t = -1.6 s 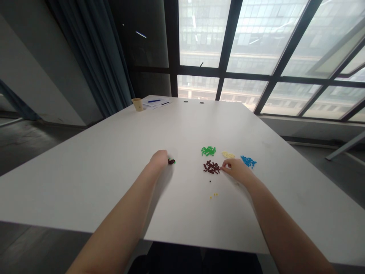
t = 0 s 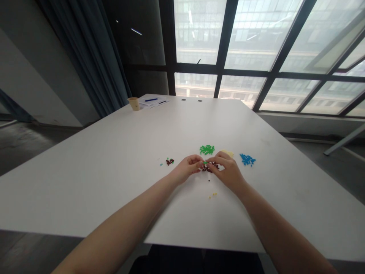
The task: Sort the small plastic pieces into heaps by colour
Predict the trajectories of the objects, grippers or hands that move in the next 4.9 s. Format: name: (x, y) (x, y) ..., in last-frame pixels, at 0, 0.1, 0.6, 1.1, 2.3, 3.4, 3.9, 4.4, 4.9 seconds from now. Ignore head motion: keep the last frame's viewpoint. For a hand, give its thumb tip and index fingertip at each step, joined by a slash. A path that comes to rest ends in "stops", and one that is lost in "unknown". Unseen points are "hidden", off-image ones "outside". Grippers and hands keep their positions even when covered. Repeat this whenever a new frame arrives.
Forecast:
small green plastic piece: (205, 163) (208, 160) (217, 148) (216, 149) hidden hidden hidden hidden hidden
tiny blue plastic piece: (161, 164) (161, 164) hidden hidden hidden (201, 164) (249, 150) (253, 158) (256, 165)
left hand: (206, 162)/(203, 164) (202, 160)/(201, 161) (162, 159)/(164, 156) (164, 166)/(166, 162) (200, 160)/(196, 155) (203, 167)/(204, 159) (179, 150)/(177, 149) (171, 163)/(173, 159) (169, 163)/(173, 159)
right hand: (209, 163)/(206, 164) (213, 160)/(210, 160) (219, 148)/(219, 149) (220, 149)/(218, 150) (208, 160)/(203, 160) (204, 166)/(200, 165) (247, 152)/(248, 152) unknown

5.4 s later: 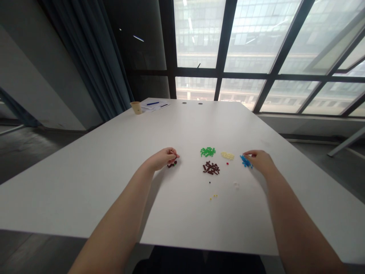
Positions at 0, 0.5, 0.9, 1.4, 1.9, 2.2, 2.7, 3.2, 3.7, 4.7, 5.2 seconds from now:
small brown plastic piece: (176, 157) (190, 157) (202, 163) (205, 164) (211, 157) (222, 170) (221, 169) hidden hidden hidden hidden
small green plastic piece: hidden hidden hidden hidden hidden hidden hidden (181, 155) (202, 162) (202, 166) (215, 154)
left hand: (178, 159)/(177, 155) (191, 158)/(188, 153) (204, 165)/(200, 159) (203, 162)/(207, 165) (198, 161)/(200, 164) (166, 162)/(168, 160) (168, 166)/(167, 167) (181, 157)/(182, 157) (203, 165)/(202, 164) (204, 169)/(205, 169) (171, 157)/(173, 155)
right hand: (245, 156)/(244, 156) (216, 160)/(213, 161) (206, 165)/(203, 161) (209, 164)/(205, 163) (214, 160)/(212, 159) (225, 169)/(223, 170) (223, 168)/(222, 168) (221, 163)/(219, 165) (209, 165)/(206, 166) (205, 168)/(202, 169) (218, 155)/(215, 155)

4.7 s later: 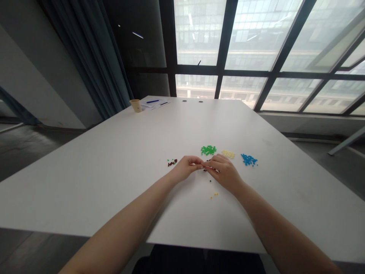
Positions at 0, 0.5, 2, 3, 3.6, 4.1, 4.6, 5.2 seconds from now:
small green plastic piece: (203, 164) (216, 152) hidden hidden hidden hidden hidden hidden
small green plastic piece: hidden hidden (199, 158) (203, 164) (222, 155) (215, 153) hidden hidden
left hand: (205, 168)/(206, 167) (171, 156)/(173, 154) (198, 160)/(198, 157) (204, 164)/(201, 164) (181, 146)/(181, 147) (172, 145)/(173, 146) (170, 163)/(173, 160) (171, 160)/(174, 163)
right hand: (206, 166)/(202, 167) (219, 154)/(216, 153) (213, 159)/(209, 159) (206, 164)/(204, 164) (224, 154)/(222, 155) (218, 151)/(216, 153) (230, 156)/(228, 157) (229, 156)/(227, 157)

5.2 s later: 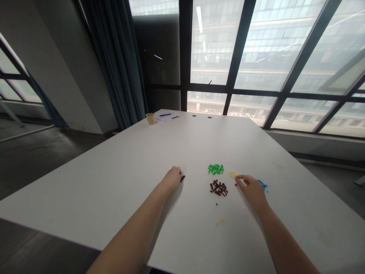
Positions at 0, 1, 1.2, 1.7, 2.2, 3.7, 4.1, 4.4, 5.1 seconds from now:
small green plastic piece: hidden (202, 176) (210, 181) (212, 187) (224, 172) hidden hidden hidden hidden
small brown plastic piece: hidden hidden (177, 181) (177, 181) hidden (210, 183) (212, 187) (217, 185) (229, 197)
left hand: (179, 175)/(181, 179) (201, 177)/(202, 178) (209, 181)/(208, 176) (210, 187)/(211, 180) (183, 174)/(184, 172) (210, 184)/(205, 181) (212, 187)/(208, 184) (199, 174)/(198, 175) (185, 182)/(190, 180)
right hand: (237, 179)/(235, 179) (229, 181)/(226, 181) (220, 185)/(217, 186) (214, 188)/(210, 186) (227, 174)/(225, 175) (214, 189)/(211, 185) (213, 189)/(210, 188) (219, 187)/(216, 186) (234, 196)/(230, 197)

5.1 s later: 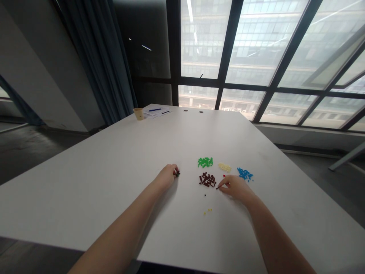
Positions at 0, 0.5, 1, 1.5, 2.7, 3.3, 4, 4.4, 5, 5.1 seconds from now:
small brown plastic piece: hidden (177, 170) (200, 179) (204, 180) (211, 184) (212, 183) hidden hidden hidden hidden
small brown plastic piece: hidden hidden hidden hidden hidden (180, 171) (200, 180) stops
left hand: (174, 176)/(179, 174) (178, 173)/(182, 171) (200, 181)/(201, 175) (201, 183)/(202, 177) (176, 175)/(180, 172) (177, 175)/(181, 173) (201, 180)/(200, 176) (200, 180)/(201, 177) (199, 183)/(201, 185) (199, 183)/(202, 185)
right hand: (222, 187)/(218, 187) (218, 184)/(218, 186) (205, 183)/(203, 180) (207, 180)/(205, 179) (213, 181)/(214, 184) (214, 180)/(215, 184) (203, 183)/(201, 180) (205, 182)/(203, 181) (223, 221)/(221, 217) (223, 218)/(220, 217)

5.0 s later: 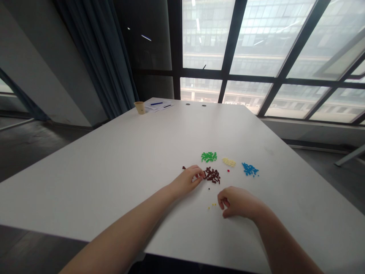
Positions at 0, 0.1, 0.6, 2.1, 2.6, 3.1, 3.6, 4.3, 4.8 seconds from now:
left hand: (202, 178)/(205, 180) (203, 178)/(205, 180) (208, 182)/(210, 185) (194, 170)/(197, 171) (195, 170)/(198, 171) (195, 171)/(198, 171) (196, 171)/(199, 172) (196, 172)/(198, 173) (200, 172)/(202, 175)
right hand: (228, 216)/(225, 212) (227, 213)/(224, 212) (218, 184)/(216, 187) (217, 165)/(211, 162) (219, 168)/(212, 168) (219, 170)/(212, 170) (219, 169)/(213, 170) (219, 171)/(211, 170) (220, 166)/(215, 165)

